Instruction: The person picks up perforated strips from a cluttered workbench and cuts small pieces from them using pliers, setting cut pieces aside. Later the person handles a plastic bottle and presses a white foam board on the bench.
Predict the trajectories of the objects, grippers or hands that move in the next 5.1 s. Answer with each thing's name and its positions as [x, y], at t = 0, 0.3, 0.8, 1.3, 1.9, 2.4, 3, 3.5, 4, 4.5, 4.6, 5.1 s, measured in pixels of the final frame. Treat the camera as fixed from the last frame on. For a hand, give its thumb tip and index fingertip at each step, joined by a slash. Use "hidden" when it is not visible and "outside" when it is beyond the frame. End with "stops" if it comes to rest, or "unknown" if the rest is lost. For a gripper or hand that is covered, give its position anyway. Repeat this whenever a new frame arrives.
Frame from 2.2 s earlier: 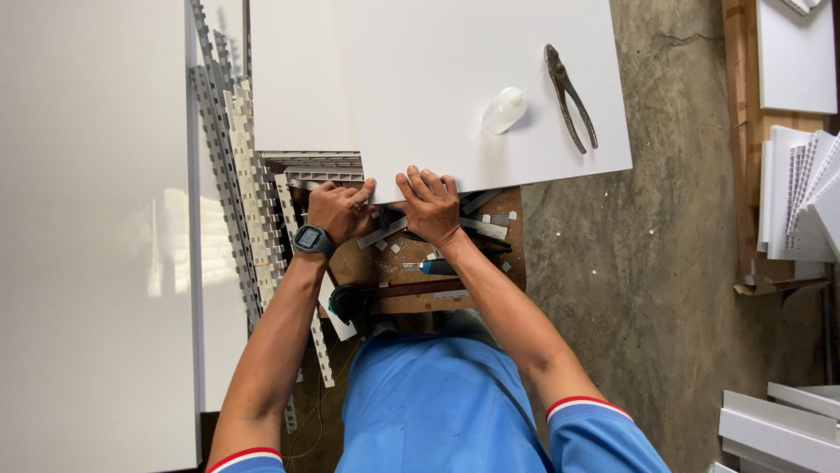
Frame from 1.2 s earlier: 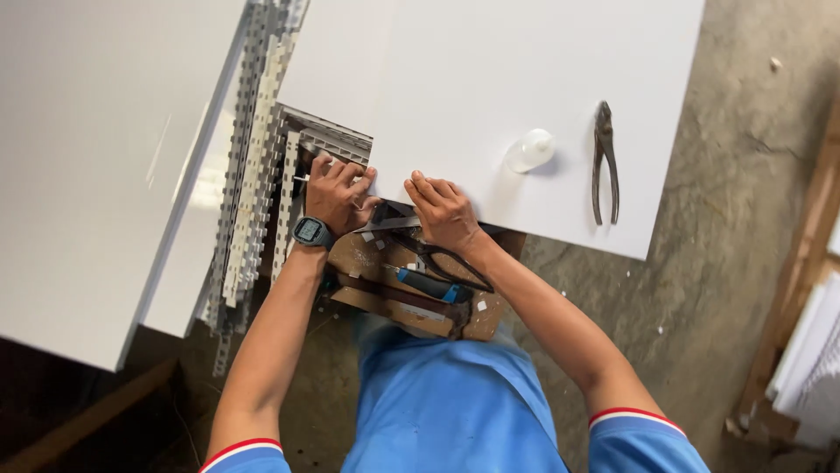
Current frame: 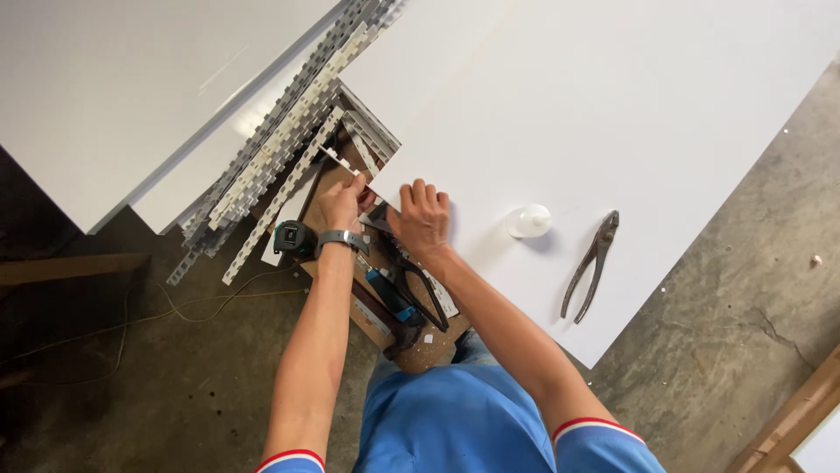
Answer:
translucent plastic glue bottle: [529, 222] [529, 222] [529, 222] [529, 222] [513, 222] [465, 247] [459, 243] [462, 242] [463, 242] [468, 247] stops
white notched plastic strip: [344, 163] [344, 163] [352, 169] [360, 166] [360, 175] stops
left hand: [361, 173]/[362, 173] [359, 177]/[361, 178] [370, 188]/[377, 180] [371, 178]/[375, 174] [370, 181]/[375, 183] stops
right hand: [392, 204]/[408, 191] [376, 198]/[400, 190] [381, 198]/[401, 196] [443, 249]/[453, 251] [504, 233]/[530, 202] [462, 259]/[467, 230] [447, 255]/[458, 232] [446, 254]/[458, 232] [447, 254]/[459, 234] [451, 259]/[461, 239] stops

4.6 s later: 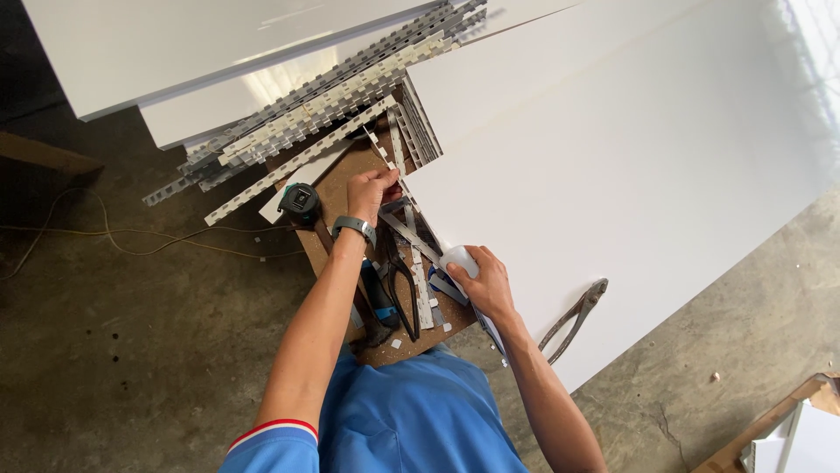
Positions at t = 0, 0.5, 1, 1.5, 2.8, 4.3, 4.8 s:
translucent plastic glue bottle: [458, 263] [460, 264] [461, 266] [465, 268] [514, 218] stops
white notched plastic strip: [385, 155] [385, 155] [386, 155] [386, 154] [384, 147] [384, 139] [378, 120]
left hand: [396, 171]/[397, 174] [396, 171]/[397, 173] [396, 171]/[397, 174] [397, 171]/[398, 172] [398, 165]/[400, 171] [401, 167]/[384, 142] [405, 162]/[431, 150]
right hand: [448, 266]/[461, 252] [448, 268]/[461, 255] [451, 269]/[462, 257] [454, 274]/[466, 255] [409, 227]/[437, 213] [412, 197]/[433, 194] [415, 195]/[448, 179]

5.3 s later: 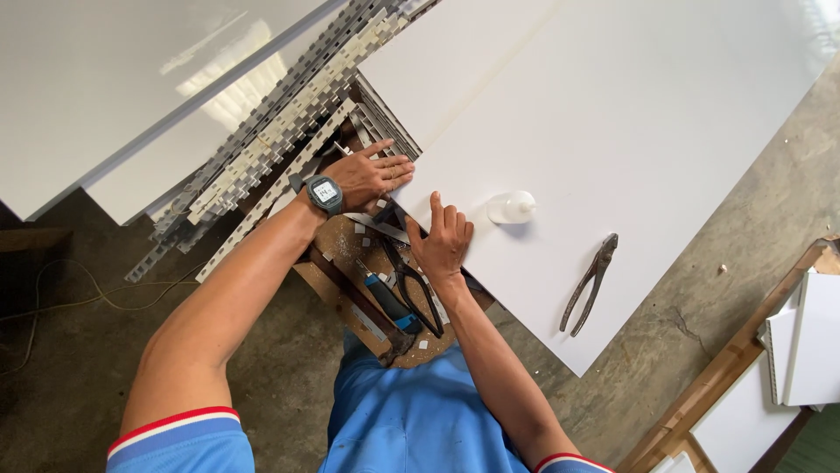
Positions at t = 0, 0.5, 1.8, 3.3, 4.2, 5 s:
translucent plastic glue bottle: [512, 208] [512, 208] [512, 208] [503, 206] [462, 229] [461, 228]
white notched plastic strip: [346, 152] [345, 152] [346, 152] [363, 182] [358, 188] [358, 189]
left hand: [376, 199]/[410, 177] [387, 196]/[408, 177] [377, 199]/[413, 176] [399, 214]/[387, 205] [369, 188]/[377, 203] [368, 189]/[377, 202]
right hand: [409, 220]/[436, 195] [409, 220]/[436, 195] [408, 216]/[435, 197] [495, 215]/[519, 188] [468, 234]/[463, 207] [468, 236]/[464, 208]

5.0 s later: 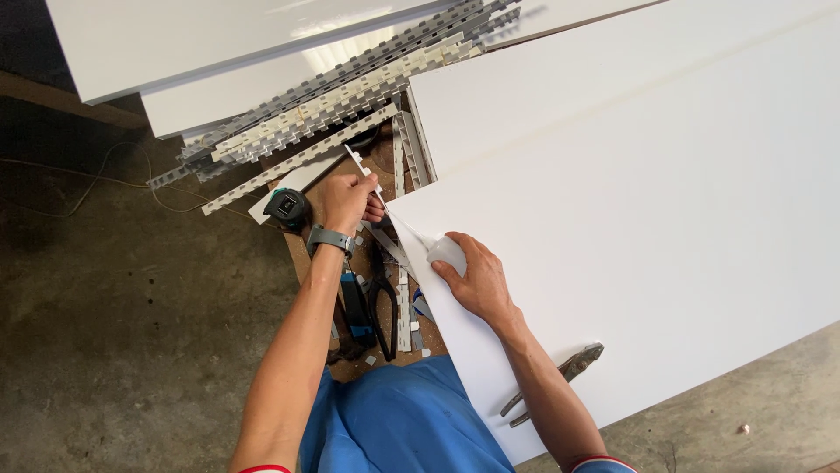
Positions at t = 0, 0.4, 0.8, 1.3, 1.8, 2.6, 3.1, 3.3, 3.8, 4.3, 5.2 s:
translucent plastic glue bottle: [446, 255] [446, 256] [445, 257] [445, 257] [444, 258] [439, 255] [438, 258] [439, 261] [438, 265] [438, 268] [527, 263]
left hand: [374, 176]/[377, 192] [374, 176]/[377, 190] [375, 175]/[378, 190] [373, 175]/[377, 190] [372, 177]/[376, 192] [369, 180]/[374, 194] [369, 180]/[375, 194] [369, 180]/[375, 194] [370, 179]/[376, 193] [374, 180]/[376, 193] [406, 229]/[393, 210]
right hand: [434, 265]/[449, 237] [434, 264]/[449, 237] [434, 264]/[449, 236] [434, 265]/[449, 237] [431, 266]/[448, 239] [427, 265]/[445, 239] [426, 267]/[443, 241] [427, 268]/[444, 243] [427, 273]/[444, 248] [425, 277]/[442, 252] [506, 269]/[548, 258]

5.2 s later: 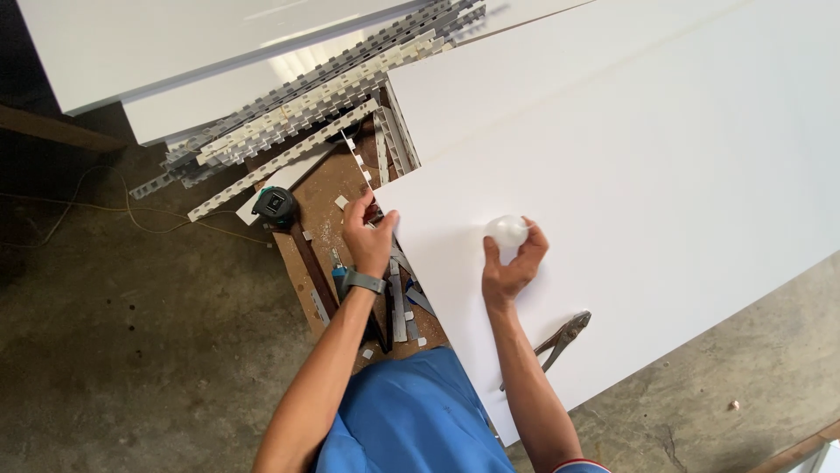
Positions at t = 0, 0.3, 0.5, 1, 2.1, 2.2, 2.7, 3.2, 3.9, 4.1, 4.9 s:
translucent plastic glue bottle: [507, 233] [523, 219] [524, 207] stops
white notched plastic strip: [360, 160] [358, 160] [355, 151] [358, 148] [354, 123] stops
left hand: [389, 212]/[375, 195] [394, 213]/[376, 193] [390, 207]/[372, 186] [363, 193]/[369, 181] [369, 173]/[397, 162] [365, 177]/[396, 162] [368, 175]/[397, 162] [377, 169]/[400, 161] [372, 167]/[400, 165] [379, 165]/[400, 164] [382, 173]/[394, 158]
right hand: [487, 237]/[525, 223] [501, 224]/[544, 216] [483, 243]/[543, 241] [377, 197]/[431, 192] [379, 184]/[426, 184] [380, 184]/[427, 184] [383, 181]/[431, 184] [386, 180]/[432, 183] [385, 179]/[432, 182] [386, 180]/[433, 181] [418, 276]/[439, 260]

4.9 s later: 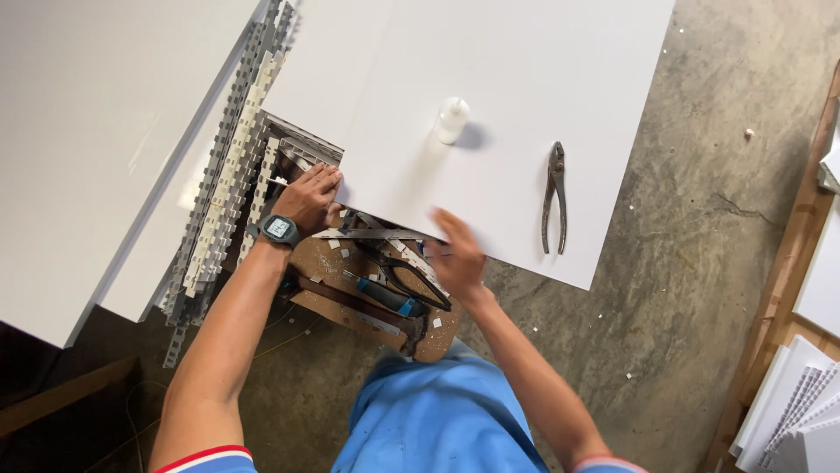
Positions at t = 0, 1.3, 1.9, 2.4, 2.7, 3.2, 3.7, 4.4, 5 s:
translucent plastic glue bottle: [451, 120] [451, 120] [451, 120] [451, 120] [451, 120] [451, 120] [451, 120] [450, 199] [448, 226]
white notched plastic strip: [283, 183] [297, 190] [297, 192] [298, 186] [297, 189] [292, 191] [303, 197] [314, 203] [310, 204]
left hand: [338, 201]/[335, 183] [374, 213]/[365, 212] [378, 210]/[364, 215] [346, 211]/[359, 219] [345, 202]/[358, 214] [376, 213]/[362, 218] [385, 218]/[374, 221] [403, 221]/[374, 222] [407, 225]/[378, 225]
right hand: [434, 239]/[437, 212] [443, 259]/[450, 226] [399, 218]/[370, 185] [365, 212]/[367, 175] [367, 214]/[368, 179] [385, 222]/[369, 182] [463, 162]/[489, 114] [459, 215]/[449, 181] [451, 239]/[446, 215]

